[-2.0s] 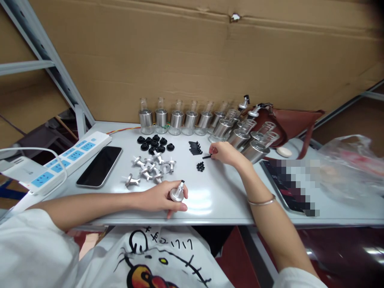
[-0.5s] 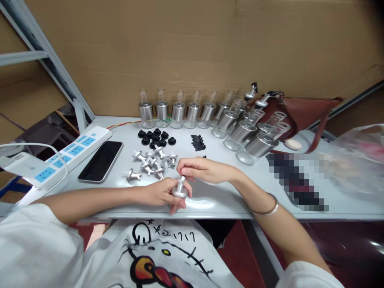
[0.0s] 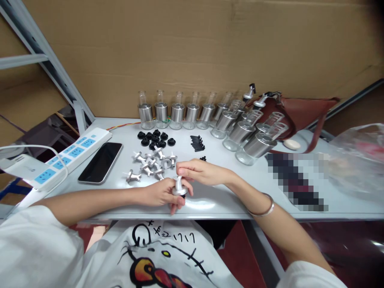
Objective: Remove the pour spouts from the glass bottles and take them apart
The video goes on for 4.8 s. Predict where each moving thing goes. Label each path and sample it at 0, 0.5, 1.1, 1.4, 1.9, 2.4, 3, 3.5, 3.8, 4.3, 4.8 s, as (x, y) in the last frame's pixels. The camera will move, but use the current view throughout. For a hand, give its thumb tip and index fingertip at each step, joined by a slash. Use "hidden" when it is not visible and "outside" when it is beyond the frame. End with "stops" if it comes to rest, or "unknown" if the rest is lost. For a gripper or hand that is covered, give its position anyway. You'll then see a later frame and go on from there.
silver pour spout: (179, 188) (180, 183) (179, 186) (180, 186) (179, 185) (179, 185) (180, 184) (183, 185) (188, 176) (180, 179) (181, 169)
black ribbed stopper: hidden hidden hidden hidden hidden hidden hidden (178, 185) (181, 176) (174, 178) (174, 169)
small black spout cap: hidden hidden (202, 149) (210, 154) (207, 158) (205, 160) hidden hidden hidden hidden hidden
left hand: (188, 204)/(189, 197) (188, 197)/(189, 190) (187, 200)/(190, 192) (187, 201)/(190, 194) (185, 199)/(191, 193) (185, 200)/(191, 193) (188, 198)/(190, 192) (189, 196)/(185, 187) (183, 184)/(179, 175) (176, 182)/(168, 179) (169, 160)/(164, 170)
right hand: (177, 173)/(188, 182) (180, 170)/(190, 179) (205, 147)/(202, 151) (216, 156)/(212, 156) (214, 161)/(206, 160) (211, 165)/(200, 159) (193, 162)/(191, 158) (184, 183)/(194, 185) (188, 178)/(203, 188) (179, 180)/(187, 190) (186, 174)/(186, 175)

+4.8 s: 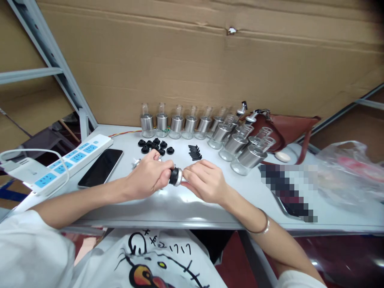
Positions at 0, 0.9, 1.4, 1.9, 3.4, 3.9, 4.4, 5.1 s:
silver pour spout: (180, 177) (186, 162) (183, 164) (175, 165) hidden hidden hidden hidden
black ribbed stopper: (174, 176) (140, 147) hidden hidden hidden hidden hidden hidden
silver pour spout: (251, 118) (251, 118) (251, 118) (251, 118) (251, 118) hidden hidden (241, 89)
black spout lever: (258, 111) (258, 111) (258, 111) (258, 111) (258, 111) hidden hidden (251, 74)
left hand: (170, 167)/(164, 178) (136, 148)/(140, 149) unknown
right hand: (184, 182)/(184, 182) (191, 164)/(181, 153) (186, 166)/(180, 163) (168, 187)/(176, 156) (166, 182)/(164, 157) (230, 125)/(234, 102) unknown

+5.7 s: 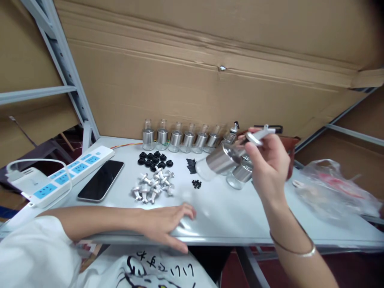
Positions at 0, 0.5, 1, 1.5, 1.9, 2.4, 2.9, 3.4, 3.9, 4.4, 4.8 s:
glass bottle with steel sleeve: (221, 159) (188, 215) (187, 217) (186, 217) (187, 218) (188, 222) (190, 225) (192, 221) (190, 220) (190, 219) (220, 163)
silver pour spout: (256, 138) (200, 194) (196, 199) (197, 199) (196, 196) (199, 204) (200, 201) (203, 202) (223, 191) hidden hidden
black spout lever: (270, 128) (204, 182) (201, 190) (201, 186) (197, 184) (200, 192) (199, 188) (207, 190) (232, 180) (224, 231) (277, 167)
left hand: (187, 256)/(194, 221) (189, 247)/(199, 198) (190, 240)/(201, 208) (190, 241)/(200, 213) (191, 243)/(192, 227) (190, 248)/(193, 233) (189, 254)/(197, 229) (191, 251)/(205, 224) (189, 254)/(202, 215) (188, 253)/(200, 215) (192, 225)/(193, 194)
right hand: (244, 143)/(246, 135) (197, 205)/(193, 195) (197, 212)/(191, 185) (201, 207)/(188, 198) (202, 206)/(187, 192) (206, 215)/(190, 199) (209, 213)/(189, 202) (212, 209)/(194, 203) (232, 192)/(216, 187) (200, 217)/(202, 216) (240, 157)/(249, 157)

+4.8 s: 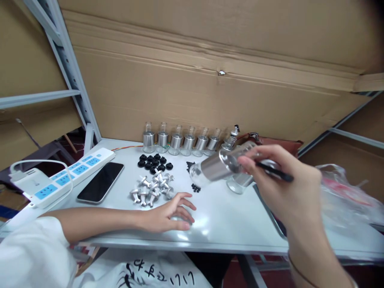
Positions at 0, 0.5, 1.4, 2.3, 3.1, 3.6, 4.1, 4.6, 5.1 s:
glass bottle with steel sleeve: (217, 166) (222, 151) hidden hidden hidden hidden hidden hidden hidden
silver pour spout: hidden hidden (204, 147) (180, 209) (182, 217) stops
black spout lever: (275, 171) (244, 162) (213, 154) (185, 203) (193, 166) (206, 176) (202, 178) (196, 180) (193, 172)
left hand: (190, 229)/(192, 197) (189, 228)/(193, 214) (190, 228)/(192, 211) (191, 225)/(180, 216) (188, 232)/(186, 224) (187, 234)/(186, 225) stops
right hand: (238, 160)/(246, 161) (221, 141)/(221, 137) (197, 146)/(199, 144) (171, 218)/(185, 202) (193, 168)/(198, 174) (208, 179)/(205, 179) (208, 180)/(205, 180) (201, 178)/(197, 172) (196, 174)/(193, 168)

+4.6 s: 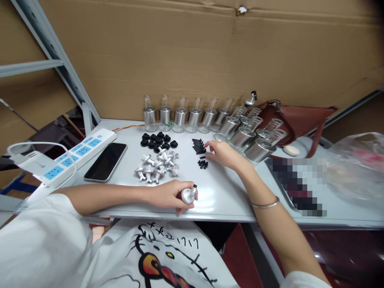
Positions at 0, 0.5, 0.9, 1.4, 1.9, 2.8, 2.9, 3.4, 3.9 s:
silver pour spout: (188, 195) (188, 195) (188, 194) (189, 192) (188, 191) (189, 190) (189, 187) stops
black spout lever: (203, 157) (200, 149) (199, 148) hidden hidden hidden hidden hidden hidden
small black spout cap: (195, 186) (196, 186) (195, 186) (192, 180) (191, 178) hidden hidden hidden hidden
left hand: (193, 209)/(193, 201) (194, 208)/(194, 202) (194, 208)/(194, 201) (196, 209)/(196, 200) (197, 207)/(194, 200) (200, 204)/(196, 200) (200, 201)/(195, 197) (198, 195)/(191, 198) (199, 196)/(192, 200)
right hand: (208, 155)/(204, 149) (202, 151)/(199, 145) (202, 149)/(198, 146) (193, 181)/(185, 179) (191, 178)/(189, 182) (182, 175)/(196, 187) (183, 172)/(195, 184) (184, 170)/(196, 178) (184, 171)/(196, 179)

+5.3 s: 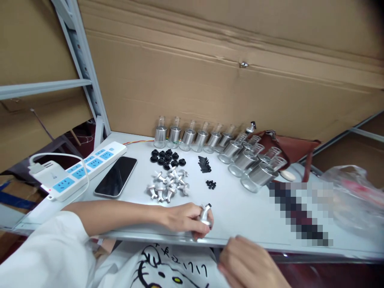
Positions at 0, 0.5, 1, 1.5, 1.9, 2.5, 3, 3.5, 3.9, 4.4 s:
silver pour spout: (205, 216) (198, 226) (198, 227) (202, 226) (203, 228) (203, 210) (204, 209) (204, 211) (201, 210) (203, 214)
small black spout cap: (209, 206) (209, 223) (209, 223) (218, 216) (224, 211) (234, 203) (225, 184) (218, 183) (219, 186) (223, 188)
left hand: (213, 235)/(205, 233) (204, 251)/(195, 242) (199, 246)/(196, 244) (210, 252)/(198, 241) (211, 253)/(200, 242) (215, 219)/(209, 220) (214, 219)/(209, 220) (215, 220)/(209, 221) (213, 231)/(204, 207) (210, 233)/(206, 210)
right hand: (223, 249)/(221, 259) (212, 226)/(206, 226) (211, 223)/(209, 238) (219, 220)/(215, 239) (222, 229)/(214, 239) (235, 207)/(234, 207) (226, 186)/(225, 186) (221, 188)/(218, 184) (222, 185)/(220, 185) (211, 223)/(206, 209)

